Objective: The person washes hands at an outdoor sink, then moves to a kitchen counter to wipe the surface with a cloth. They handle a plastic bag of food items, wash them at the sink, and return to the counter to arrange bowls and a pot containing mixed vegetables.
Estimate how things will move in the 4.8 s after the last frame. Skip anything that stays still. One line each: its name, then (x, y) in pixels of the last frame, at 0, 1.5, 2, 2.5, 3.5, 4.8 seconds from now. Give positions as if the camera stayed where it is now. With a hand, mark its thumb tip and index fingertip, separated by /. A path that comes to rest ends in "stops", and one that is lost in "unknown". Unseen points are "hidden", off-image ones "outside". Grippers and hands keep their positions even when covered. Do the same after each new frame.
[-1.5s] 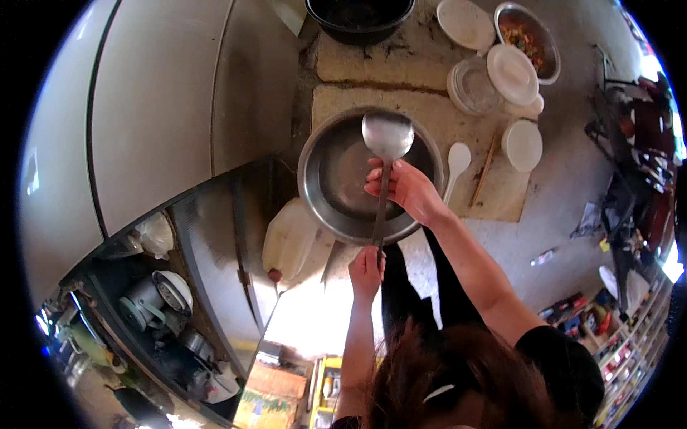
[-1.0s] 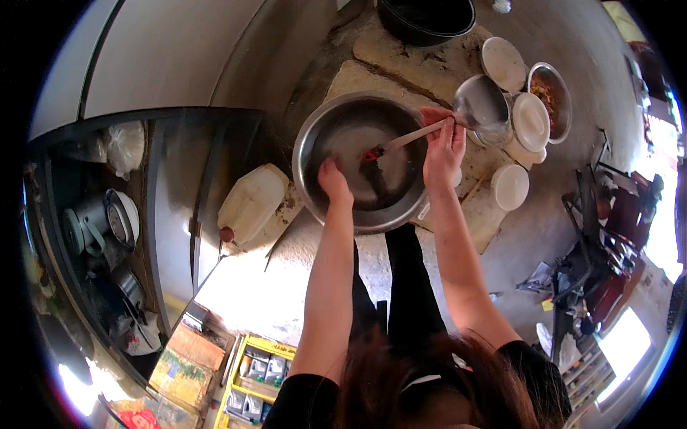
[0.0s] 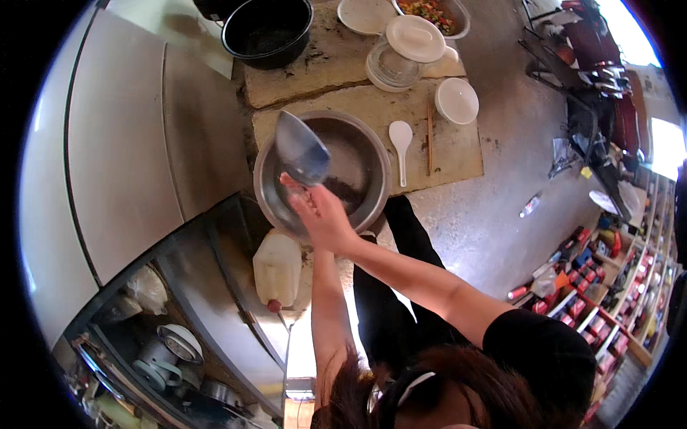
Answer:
metal ladle with red-tipped handle: (302, 159) (383, 126) (402, 129) (402, 129) (402, 129) hidden
white shallow dish: (365, 14) (363, 20) outside (372, 126) (345, 248) outside
steel wool scrubber: (343, 193) (343, 193) (343, 193) (343, 193) (342, 155) outside
left hand: (324, 195)/(309, 187) (353, 40)/(350, 44) (340, 24)/(330, 24) (387, 170)/(371, 163) (366, 250)/(348, 253) outside
right hand: (294, 196)/(289, 182) (402, 144)/(400, 130) (418, 155)/(413, 142) (412, 161)/(404, 147) (337, 135)/(334, 141) outside

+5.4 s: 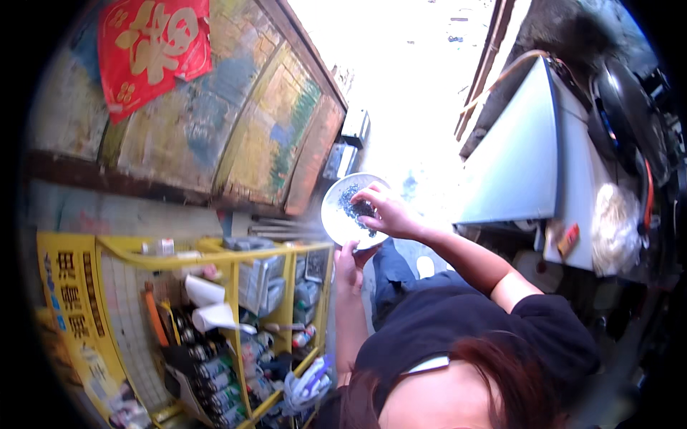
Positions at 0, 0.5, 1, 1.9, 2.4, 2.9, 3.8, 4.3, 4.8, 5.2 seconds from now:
white shallow dish: (355, 211) (367, 76) (379, 26) (318, 6) (316, 34) (310, 43) (307, 42) (307, 42) (315, 36) (314, 27)
steel wool scrubber: (357, 204) (373, 46) outside outside (296, 28) (294, 45) (293, 44) (292, 46) (297, 35) (307, 28)
left hand: (357, 240)/(356, 226) (355, 85)/(358, 83) (371, 30)/(369, 34) (321, 7)/(318, 13) (323, 28)/(322, 36) (317, 39)/(316, 46) (313, 38)/(313, 46) (313, 38)/(312, 46) (321, 33)/(320, 42) (321, 23)/(318, 33)
right hand: (365, 218)/(358, 201) (379, 67)/(387, 53) (383, 11)/(388, 10) outside (298, 31)/(299, 31) (296, 48)/(294, 47) (297, 47)/(295, 47) (297, 47)/(293, 47) (298, 36)/(296, 36) (312, 23)/(310, 25)

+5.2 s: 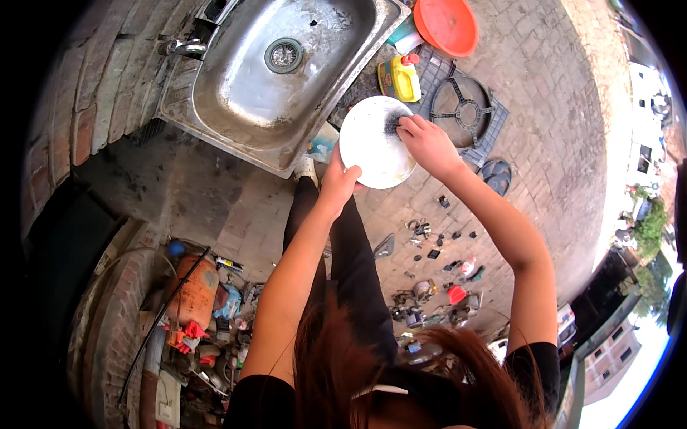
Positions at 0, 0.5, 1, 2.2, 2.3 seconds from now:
white shallow dish: (379, 142) (367, 114) (282, 66) (246, 50) (246, 53)
steel wool scrubber: (395, 122) (371, 108) (295, 56) (260, 42) (261, 45)
left hand: (359, 171)/(351, 139) (336, 153)/(338, 122) (263, 98)/(268, 79) (227, 78)/(237, 64) (226, 80)/(236, 65)
right hand: (406, 144)/(405, 138) (383, 125)/(377, 112) (196, 60)/(232, 38) (182, 65)/(199, 40) (181, 68)/(197, 44)

